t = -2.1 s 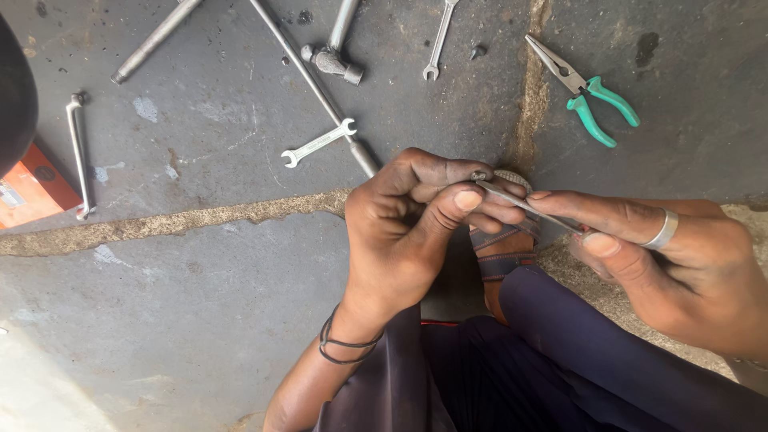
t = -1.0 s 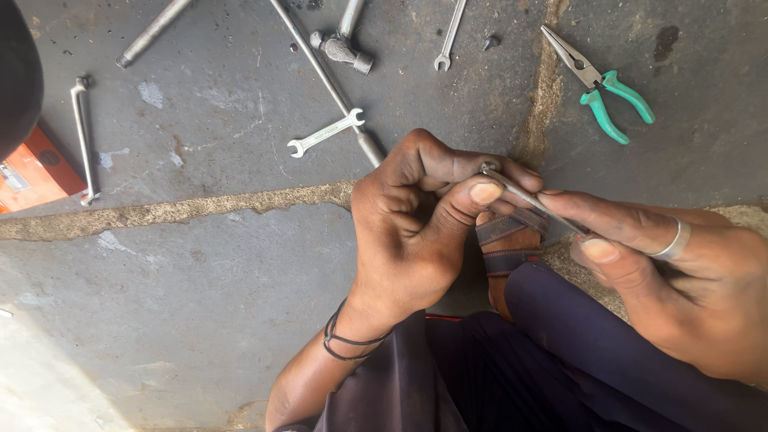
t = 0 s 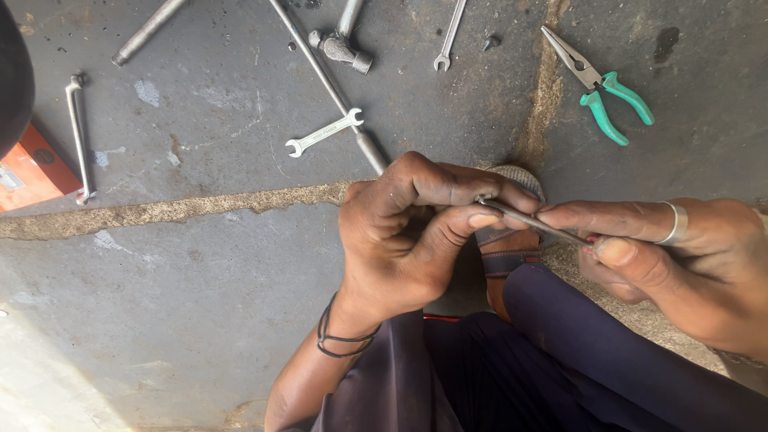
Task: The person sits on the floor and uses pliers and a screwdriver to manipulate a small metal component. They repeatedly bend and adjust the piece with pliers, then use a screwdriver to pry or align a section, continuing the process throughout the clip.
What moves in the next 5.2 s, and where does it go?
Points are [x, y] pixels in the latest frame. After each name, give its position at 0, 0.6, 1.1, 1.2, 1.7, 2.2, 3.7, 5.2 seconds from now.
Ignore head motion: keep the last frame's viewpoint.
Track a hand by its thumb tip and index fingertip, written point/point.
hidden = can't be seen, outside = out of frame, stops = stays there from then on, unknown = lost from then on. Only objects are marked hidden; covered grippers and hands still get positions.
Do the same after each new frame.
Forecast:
red-handled screwdriver: [566, 235] [551, 233] [531, 211] [535, 217] [592, 141] [544, 230] [498, 121] [498, 121]
green-handled needle-nose pliers: [598, 84] [598, 84] [598, 84] [598, 84] [598, 84] [598, 84] [598, 84] [587, 183]
small metal component: [482, 198] [479, 179] [463, 162] [467, 155] [509, 183] [491, 193] [490, 175] [489, 165]
left hand: [490, 207]/[474, 203] [480, 194]/[466, 198] [464, 173]/[454, 183] [465, 174]/[461, 168] [496, 213]/[494, 187] [497, 214]/[483, 211] [484, 195]/[480, 172] [484, 180]/[479, 176]
right hand: [603, 258]/[548, 224] [579, 262]/[551, 219] [552, 232]/[535, 193] [555, 243]/[546, 201] [583, 174]/[547, 171] [556, 244]/[527, 211] [554, 134]/[587, 83] [574, 185]/[594, 159]

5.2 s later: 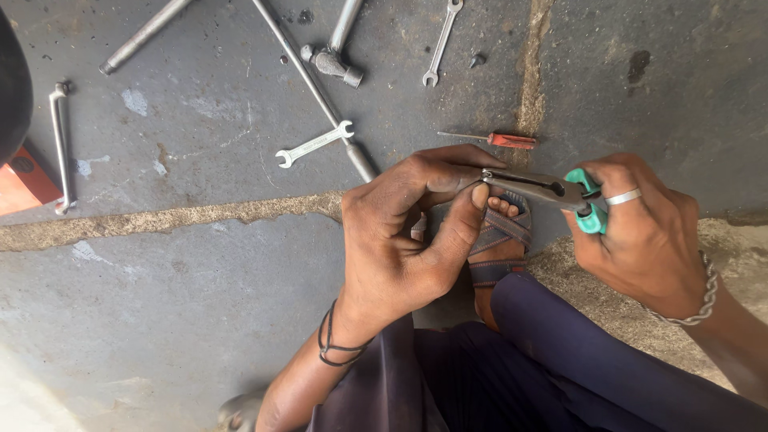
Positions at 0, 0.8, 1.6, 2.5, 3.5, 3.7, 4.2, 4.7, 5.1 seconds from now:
green-handled needle-nose pliers: [578, 196] [565, 230] [589, 235] [616, 243] [576, 201] [581, 212] [581, 223] [597, 237] [627, 229]
small metal component: [486, 176] [493, 189] [497, 191] [479, 235] [487, 183] [492, 188] [492, 191] [498, 188] [503, 185]
left hand: [480, 190]/[476, 186] [482, 206]/[481, 202] [505, 220]/[480, 222] [449, 247]/[434, 245] [478, 213]/[468, 206] [498, 202]/[473, 214] [498, 198]/[472, 214] [468, 222]/[445, 221] [445, 244]/[428, 248]
right hand: [563, 194]/[583, 170] [558, 264]/[531, 252] [572, 258]/[566, 236] [619, 274]/[603, 262] [575, 203]/[581, 171] [569, 229]/[575, 189] [568, 243]/[578, 205] [607, 264]/[605, 238] [639, 244]/[622, 235]

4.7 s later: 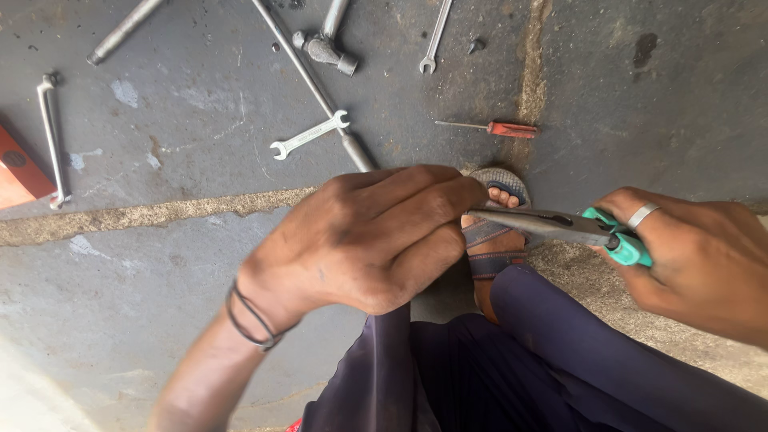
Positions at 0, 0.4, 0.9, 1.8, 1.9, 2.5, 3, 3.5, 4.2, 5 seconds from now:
green-handled needle-nose pliers: [600, 233] [631, 223] [609, 183] [647, 203] [649, 200] [659, 180] [613, 192] [585, 192] [573, 226] [584, 221]
small metal component: [491, 188] [496, 186] [503, 182] [540, 179] [538, 180] [528, 186] [532, 198] [514, 178] [515, 185] [518, 183]
left hand: [461, 223]/[436, 223] [437, 246]/[419, 251] [499, 204]/[477, 209] [547, 200]/[518, 201] [564, 206]/[522, 196] [520, 210]/[501, 218] [519, 216]/[511, 194] [504, 197]/[501, 185] [502, 204]/[499, 194] [502, 209]/[504, 183]
right hand: [611, 259]/[609, 232] [645, 237]/[628, 228] [599, 188]/[616, 153] [653, 188]/[680, 157] [664, 197]/[687, 160] [657, 175]/[695, 160] [583, 205]/[608, 166] [550, 195]/[582, 169] [543, 252]/[539, 250] [553, 242]/[571, 252]

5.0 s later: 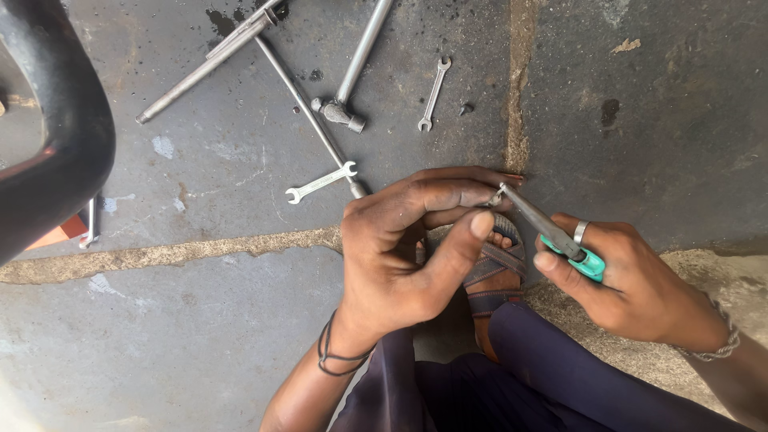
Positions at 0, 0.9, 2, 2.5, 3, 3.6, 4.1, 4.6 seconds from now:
green-handled needle-nose pliers: [566, 245] [561, 229] [558, 223] [557, 226] [571, 224] [599, 260] [589, 259] [572, 264]
small metal component: [496, 197] [480, 186] [482, 172] [470, 169] [464, 166] [505, 198] [499, 194] [484, 187]
left hand: [484, 218]/[486, 198] [472, 189]/[463, 203] [473, 181]/[462, 196] [458, 186]/[462, 192] [447, 179]/[455, 187] [488, 215]/[480, 215] [490, 206]/[484, 205] [480, 203]/[469, 200]
right hand: [540, 264]/[558, 274] [544, 234]/[568, 229] [542, 228]/[564, 224] [533, 239]/[544, 221] [558, 237]/[578, 217] [573, 280]/[580, 266] [561, 282]/[571, 266] [547, 288]/[552, 276]

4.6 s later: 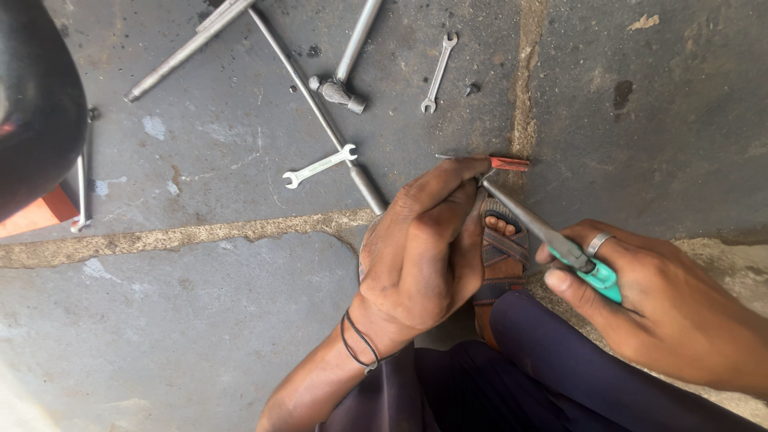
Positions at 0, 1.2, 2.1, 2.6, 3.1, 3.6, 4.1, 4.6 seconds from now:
green-handled needle-nose pliers: [574, 257] [561, 262] [562, 286] [567, 275] [576, 289] [575, 272] [568, 278] [558, 299]
small metal component: [482, 178] [478, 184] [460, 217] [468, 220] [469, 222] [479, 220] [468, 214] [454, 219]
left hand: [478, 194]/[466, 191] [468, 191]/[457, 193] [448, 218]/[446, 223] [455, 219]/[454, 232] [447, 219]/[453, 218] [463, 229]/[461, 223] [464, 236]/[456, 223] [451, 230]/[438, 224]
right hand: [548, 282]/[553, 269] [542, 283]/[559, 277] [564, 317]/[580, 328] [582, 315]/[593, 318] [583, 332]/[579, 330] [575, 327]/[596, 337] [566, 325]/[594, 342] [572, 340]/[575, 347]

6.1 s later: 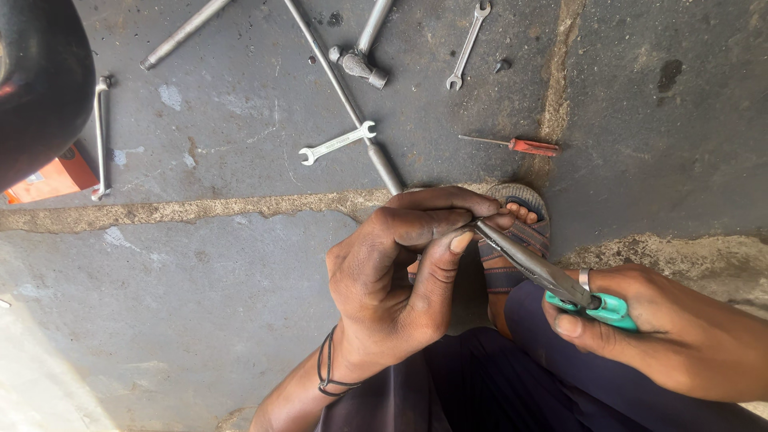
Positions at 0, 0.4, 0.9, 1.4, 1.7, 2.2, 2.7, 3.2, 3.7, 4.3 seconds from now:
red-handled screwdriver: [510, 144] [510, 144] [510, 144] [510, 144] [510, 144] [510, 144] [551, 146] [591, 252] [577, 255] [552, 259]
green-handled needle-nose pliers: [577, 294] [567, 301] [557, 302] [515, 193] [436, 169] [425, 178] stops
small metal component: [474, 223] [471, 238] [458, 229] [445, 222] [458, 220] [457, 228] [475, 217] [488, 227] [480, 215] [467, 210]
left hand: [468, 233]/[455, 232] [466, 244]/[453, 242] [434, 228]/[437, 218] [424, 221]/[438, 215] [435, 223]/[443, 212] [436, 224]/[444, 214] [451, 217]/[460, 204] [474, 230]/[485, 220] [464, 223]/[471, 206] [457, 218]/[454, 210]
right hand: [555, 327]/[582, 338] [561, 335]/[586, 342] [559, 330]/[555, 331] [535, 206]/[552, 185] [455, 184]/[467, 159] [472, 173]/[482, 148] [565, 162]/[564, 150] [614, 267]/[582, 226] [602, 274]/[566, 227] [591, 297]/[551, 236]

